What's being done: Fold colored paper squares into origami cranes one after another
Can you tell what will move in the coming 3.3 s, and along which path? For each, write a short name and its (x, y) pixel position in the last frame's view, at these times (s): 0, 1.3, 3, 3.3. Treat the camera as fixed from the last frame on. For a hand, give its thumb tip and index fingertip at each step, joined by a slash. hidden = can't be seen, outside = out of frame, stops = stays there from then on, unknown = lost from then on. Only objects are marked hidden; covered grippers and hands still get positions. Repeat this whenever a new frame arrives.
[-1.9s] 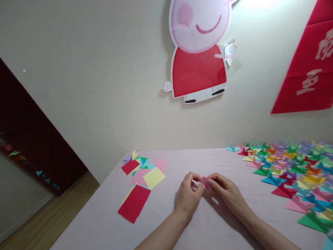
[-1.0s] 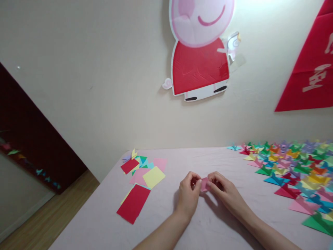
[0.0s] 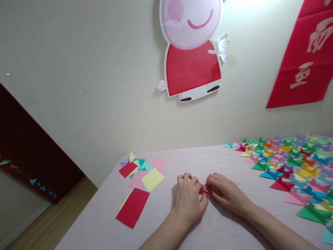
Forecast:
pink origami paper crane: (204, 190) (205, 189) (202, 175) (203, 179)
left hand: (204, 193)/(206, 193) (203, 182)/(202, 188) (201, 174)/(196, 169) (204, 182)/(202, 174)
right hand: (211, 189)/(210, 194) (207, 184)/(206, 187) (206, 173)/(209, 178) (205, 177)/(202, 177)

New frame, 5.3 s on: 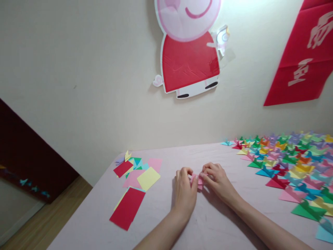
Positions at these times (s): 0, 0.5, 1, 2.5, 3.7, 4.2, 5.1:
pink origami paper crane: (198, 181) (203, 185) (201, 184) (201, 191) (207, 191) (204, 191) (203, 190)
left hand: (194, 177)/(195, 175) (209, 198)/(202, 182) (212, 208)/(198, 183) (191, 196)/(205, 194) (202, 187)/(205, 191) (200, 185)/(203, 190) (202, 182)/(204, 185)
right hand: (200, 174)/(203, 181) (206, 176)/(206, 175) (208, 175)/(203, 174) (206, 191)/(206, 193) (210, 185)/(210, 191) (208, 186)/(208, 188) (203, 186)/(204, 186)

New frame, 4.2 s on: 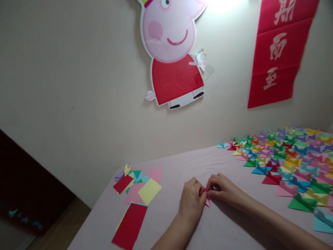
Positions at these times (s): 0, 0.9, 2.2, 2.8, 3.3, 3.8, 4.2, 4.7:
pink origami paper crane: (206, 197) (204, 196) (202, 186) (202, 185) (202, 188) (201, 188) (205, 188) (205, 187)
left hand: (202, 191)/(204, 196) (202, 187)/(204, 190) (202, 190)/(204, 179) (203, 183)/(205, 182) (201, 201)/(201, 185) (215, 209)/(207, 189) stops
right hand: (209, 191)/(209, 193) (204, 192)/(206, 191) (203, 183)/(201, 188) (201, 181)/(198, 182) (204, 183)/(200, 181) (204, 180)/(203, 183) (207, 178)/(206, 178) (211, 177)/(204, 172)

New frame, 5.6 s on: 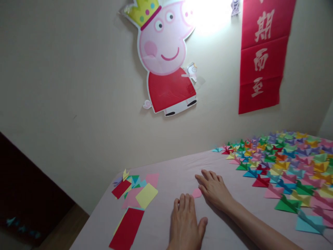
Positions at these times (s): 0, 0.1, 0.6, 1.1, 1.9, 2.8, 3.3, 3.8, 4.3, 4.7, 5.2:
pink origami paper crane: (196, 193) (196, 193) (196, 193) (196, 193) (199, 191) (200, 192) (200, 194) (197, 186) (195, 180) (194, 182) (195, 184)
left hand: (206, 216)/(192, 197) (205, 216)/(192, 197) (203, 216)/(192, 197) (195, 216)/(186, 198) (198, 194)/(198, 191) (199, 191)/(201, 191) (198, 191)/(199, 194) (192, 184)/(193, 190) (192, 183)/(194, 186) (195, 185)/(196, 188) (197, 185)/(198, 191)
right hand: (202, 184)/(195, 177) (202, 184)/(195, 177) (203, 183)/(195, 177) (203, 183)/(196, 177) (205, 182)/(197, 176) (203, 190)/(202, 190) (200, 190)/(204, 194) (204, 178)/(206, 183) (196, 182)/(195, 185) (196, 182)/(196, 182) (196, 182)/(198, 186)

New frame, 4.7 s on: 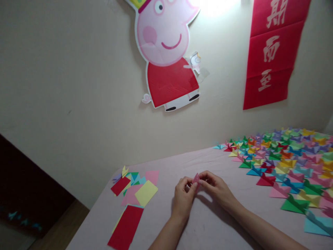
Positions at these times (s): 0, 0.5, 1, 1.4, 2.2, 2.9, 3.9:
pink origami paper crane: (196, 180) (197, 182) (200, 187) (200, 190) (197, 185) (199, 184) (196, 182)
left hand: (197, 183)/(197, 186) (199, 184)/(199, 189) (200, 185)/(201, 193) (201, 184)/(201, 193) (198, 183)/(199, 187) (199, 182)/(198, 188) (195, 180)/(195, 186)

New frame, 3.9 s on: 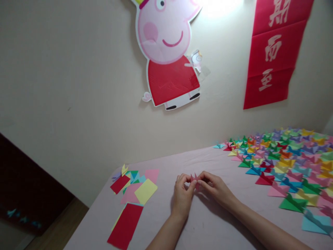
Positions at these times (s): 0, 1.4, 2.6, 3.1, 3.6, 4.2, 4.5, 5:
left hand: (194, 179)/(195, 185) (195, 179)/(195, 183) (197, 180)/(196, 183) (196, 182)/(197, 185) (196, 181)/(196, 186) (198, 182)/(199, 187) (198, 181)/(199, 187) (201, 185)/(200, 191)
right hand: (197, 181)/(198, 185) (197, 183)/(201, 187) (198, 181)/(203, 186) (198, 179)/(203, 186) (198, 180)/(202, 185) (199, 177)/(203, 182) (198, 177)/(202, 182) (200, 175)/(202, 179)

